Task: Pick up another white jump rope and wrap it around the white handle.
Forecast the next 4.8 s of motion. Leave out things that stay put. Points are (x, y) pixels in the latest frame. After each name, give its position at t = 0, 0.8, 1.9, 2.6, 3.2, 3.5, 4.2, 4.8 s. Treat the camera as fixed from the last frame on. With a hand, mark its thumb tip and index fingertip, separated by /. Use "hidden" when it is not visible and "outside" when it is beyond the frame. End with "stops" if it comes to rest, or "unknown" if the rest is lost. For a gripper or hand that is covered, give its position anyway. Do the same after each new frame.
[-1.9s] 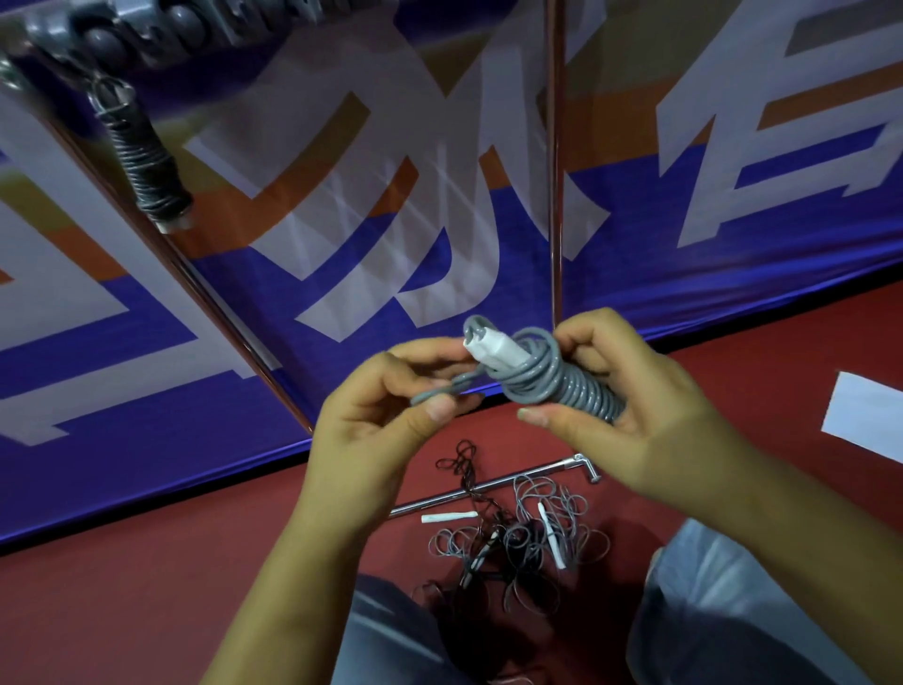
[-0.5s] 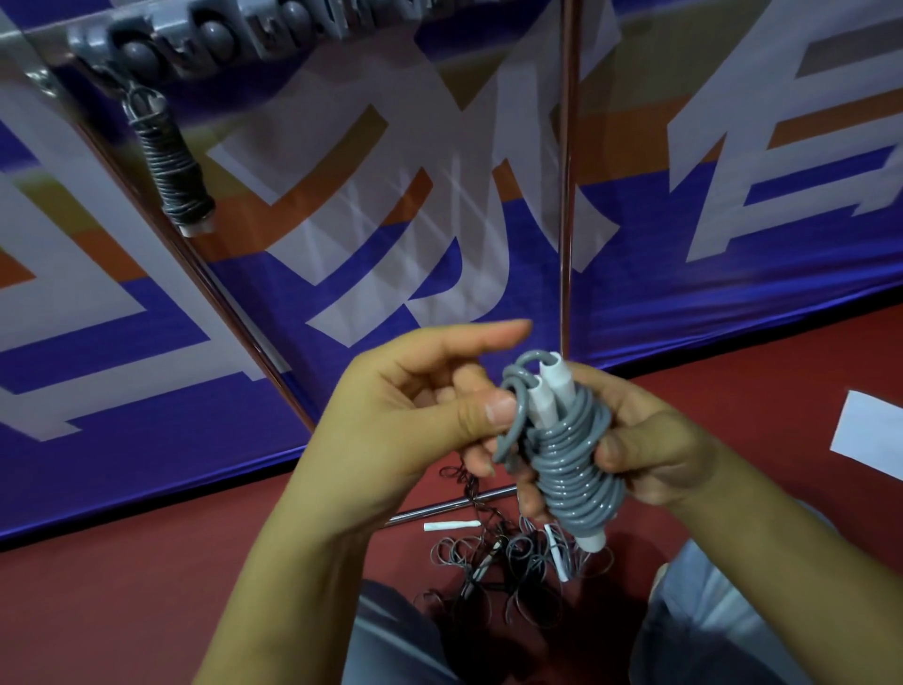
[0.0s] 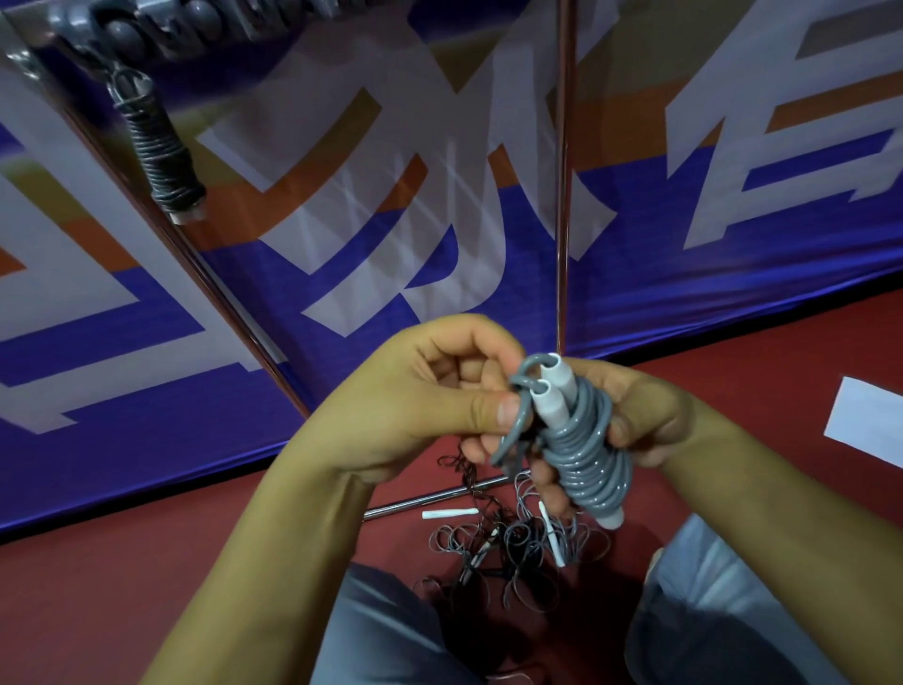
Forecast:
white-handled jump rope with gray cord: (578, 443) (553, 448) (536, 414) (531, 387) (538, 396) (536, 391) (545, 335) (426, 233)
left hand: (534, 407)/(532, 378) (528, 410)/(500, 379) (489, 349)/(487, 343) (487, 334)/(485, 332) (465, 335)/(494, 329) (466, 323)/(487, 319) (440, 248)/(412, 238) (305, 102)/(252, 82)
right hand: (557, 427)/(476, 391) (531, 426)/(454, 413) (487, 361)/(462, 287) (493, 357)/(477, 277) (499, 360)/(478, 287) (497, 355)/(476, 281) (481, 359)/(509, 187) (364, 227)/(354, 126)

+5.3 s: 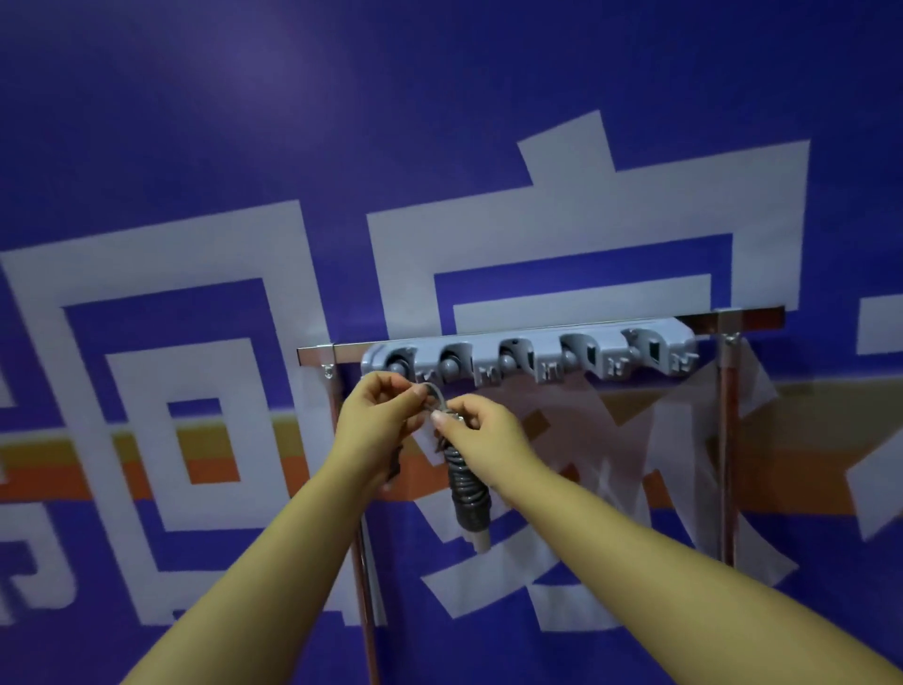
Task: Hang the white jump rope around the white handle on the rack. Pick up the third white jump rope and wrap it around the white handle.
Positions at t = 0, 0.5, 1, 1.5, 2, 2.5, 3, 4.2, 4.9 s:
white-handled jump rope with gray cord: (467, 483) (449, 458) (436, 452) stops
white-handled jump rope with gray cord: outside outside outside outside outside outside outside outside (680, 625)
left hand: (422, 389)/(412, 385) (414, 389)/(420, 369) (483, 637)/(475, 611) outside outside outside outside (697, 652)/(704, 670) (629, 482)/(638, 493)
right hand: (429, 415)/(433, 418) (421, 396)/(428, 405) (490, 621)/(502, 561) outside outside outside outside (745, 575)/(734, 568) outside

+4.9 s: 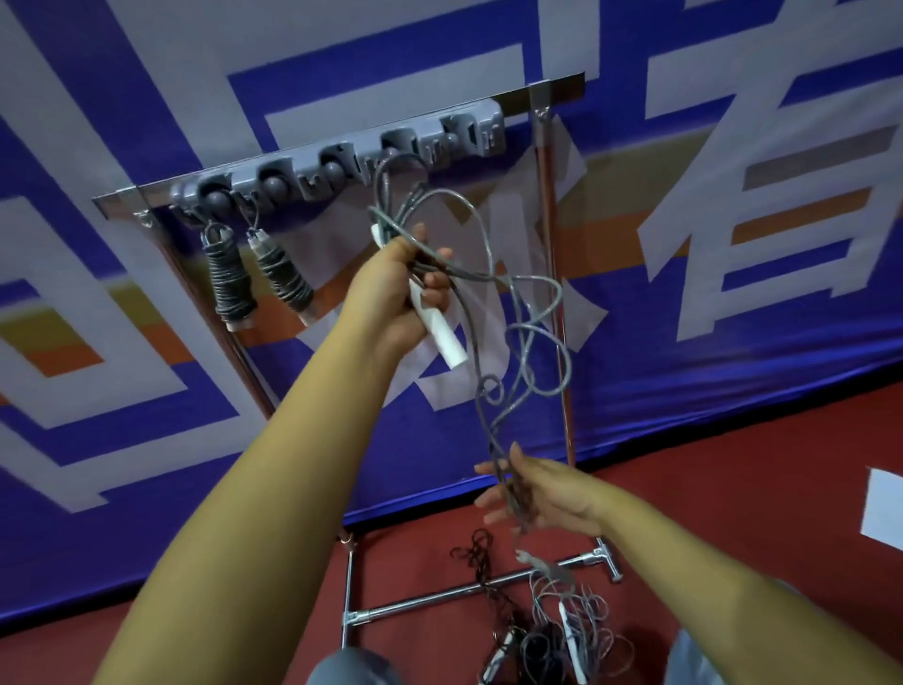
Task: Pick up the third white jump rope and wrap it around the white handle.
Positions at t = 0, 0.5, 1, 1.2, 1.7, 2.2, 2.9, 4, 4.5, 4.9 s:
white-handled jump rope with gray cord: (466, 332) (471, 411) (472, 426) (479, 456) (493, 397) (558, 351) (515, 380) (503, 380) (565, 332) (573, 349)
left hand: (426, 240)/(431, 245) (444, 375)/(442, 376) (494, 394)/(482, 351) (500, 408)/(472, 364) (484, 446)/(450, 415) (410, 510)/(412, 504) (534, 391)/(543, 383) (534, 410)/(534, 406) (519, 393)/(512, 415) (459, 389)/(476, 426)
right hand: (503, 441)/(475, 469) (498, 369)/(480, 384) (471, 339)/(446, 360) (451, 359)/(450, 381) (440, 305)/(442, 323) (533, 225)/(527, 240) (496, 280)/(487, 284) (497, 312)/(480, 320) (540, 240)/(534, 251) (542, 276)/(535, 288)

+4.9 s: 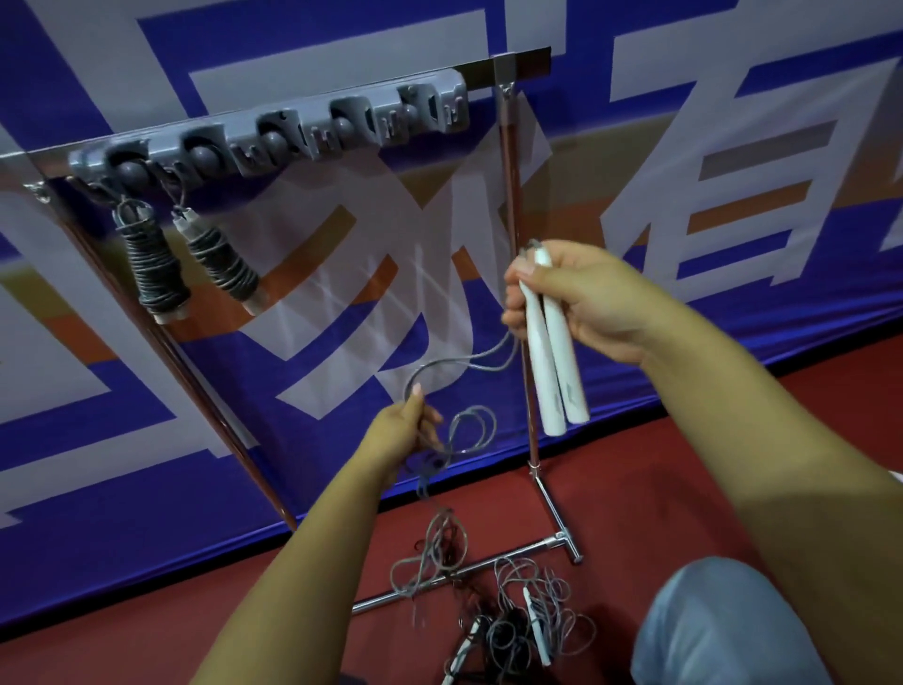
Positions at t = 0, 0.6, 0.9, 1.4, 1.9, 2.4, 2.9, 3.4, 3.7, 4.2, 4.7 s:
white-handled jump rope with gray cord: (547, 346) (504, 402) (506, 379) (531, 331) (509, 382) (547, 399) (568, 415) (516, 402) (499, 391) (500, 401) (527, 363)
left hand: (422, 386)/(441, 424) (467, 275)/(489, 351) (444, 378)/(450, 392) (404, 501)/(407, 507) (453, 439)/(447, 367) (513, 393)/(489, 261) (496, 377)/(527, 314) (506, 310)/(499, 347) (505, 304)/(518, 337) (486, 317)/(508, 337) (461, 372)/(460, 392)
right hand: (514, 267)/(507, 280) (448, 342)/(441, 348) (484, 292)/(472, 300) (525, 236)/(514, 247) (461, 311)/(455, 326) (482, 333)/(459, 359) (488, 363)/(489, 384) (500, 359)/(475, 355) (476, 357)/(474, 331) (468, 356)/(461, 352) (520, 292)/(519, 295)

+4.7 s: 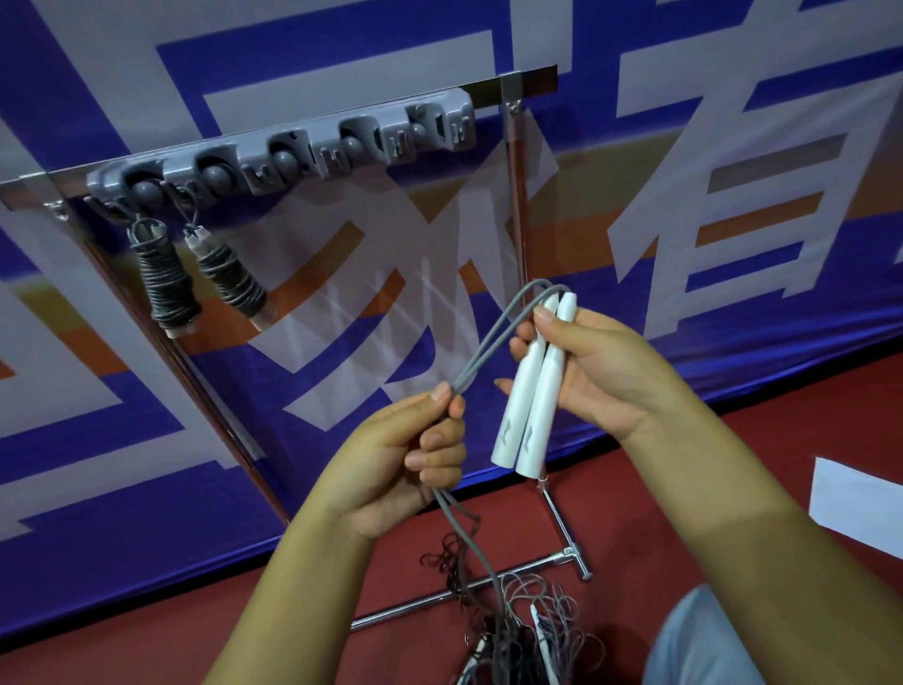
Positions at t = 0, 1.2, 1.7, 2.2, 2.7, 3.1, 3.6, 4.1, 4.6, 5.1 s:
white-handled jump rope with gray cord: (533, 384) (515, 352) (513, 359) (530, 348) (546, 352) (528, 380) (534, 404) (551, 350) (559, 344) (536, 385)
left hand: (466, 394)/(466, 413) (456, 450)/(463, 476) (439, 438)/(455, 453) (462, 448)/(483, 472) (475, 467)/(478, 426) (436, 416)/(439, 436) (457, 435)/(474, 453) (539, 437)/(539, 472) (536, 470)/(557, 475) (490, 461)/(489, 474)
right hand: (526, 311)/(526, 314) (533, 290)/(538, 280) (526, 294)/(526, 286) (558, 294)/(557, 289) (563, 291)/(557, 291) (526, 299)/(525, 303) (528, 315)/(525, 311) (583, 287)/(586, 286) (582, 279)/(583, 277) (519, 311)/(520, 312)

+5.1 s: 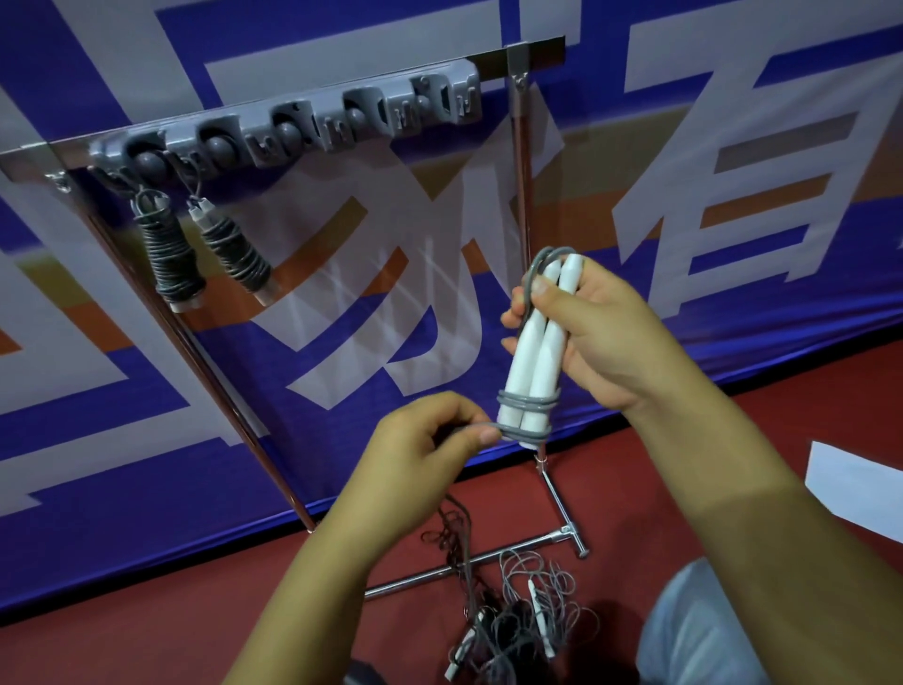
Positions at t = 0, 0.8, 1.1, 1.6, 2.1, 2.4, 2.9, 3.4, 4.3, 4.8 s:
white-handled jump rope with gray cord: (539, 353) (511, 340) (547, 319) (533, 337) (534, 378) (536, 379) (524, 392) (529, 355) (539, 378) (525, 384)
left hand: (493, 427)/(492, 439) (502, 376)/(496, 379) (518, 394)/(532, 437) (549, 435)/(521, 463) (506, 447)/(492, 435) (492, 420)/(477, 410) (472, 405)/(471, 402) (475, 393)/(478, 388) (510, 427)/(500, 440) (498, 386)/(497, 405)
right hand: (523, 280)/(525, 281) (545, 262)/(546, 265) (581, 258)/(580, 256) (528, 273)/(529, 268) (512, 302)/(510, 303) (514, 301)/(517, 300) (497, 316)/(498, 318) (560, 290)/(561, 289) (508, 306)/(508, 304) (531, 287)/(525, 286)

